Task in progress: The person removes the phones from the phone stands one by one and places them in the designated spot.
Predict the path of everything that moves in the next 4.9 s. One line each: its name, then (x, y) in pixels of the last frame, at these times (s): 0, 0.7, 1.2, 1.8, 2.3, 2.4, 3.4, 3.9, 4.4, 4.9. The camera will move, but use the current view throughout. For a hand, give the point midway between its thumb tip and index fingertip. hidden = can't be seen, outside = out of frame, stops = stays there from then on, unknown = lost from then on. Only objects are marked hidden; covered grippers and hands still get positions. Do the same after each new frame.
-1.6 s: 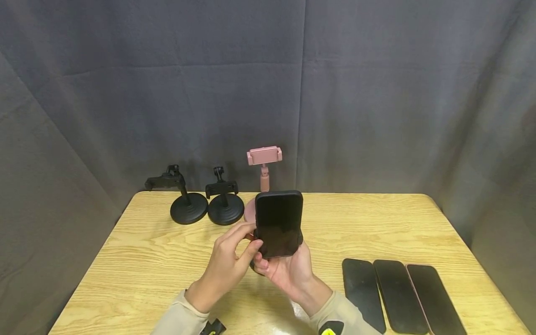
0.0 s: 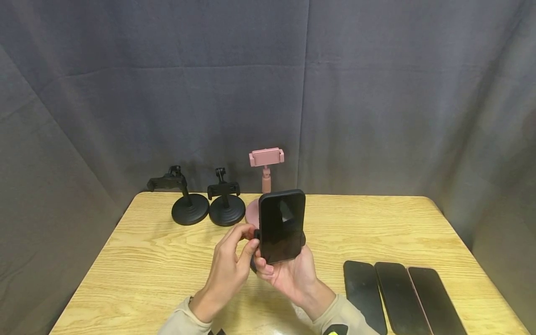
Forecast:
black smartphone: (281, 226) (277, 228) (276, 230) (274, 232) (271, 233) (267, 234) (245, 258) (246, 257) (253, 254) (260, 258)
right hand: (275, 231) (271, 232) (268, 235) (264, 238) (261, 239) (262, 240) (259, 252) (256, 259) (262, 252) (267, 246)

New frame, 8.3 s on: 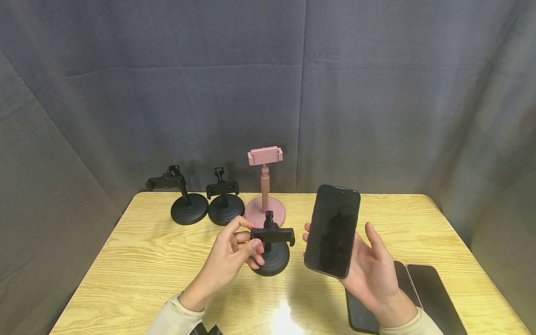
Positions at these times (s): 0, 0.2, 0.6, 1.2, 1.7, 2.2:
black phone stand with round base: (270, 244) (270, 244) (270, 242) (271, 234) (277, 227) hidden
left hand: (262, 231) (262, 232) (260, 231) (259, 221) (264, 212) unknown

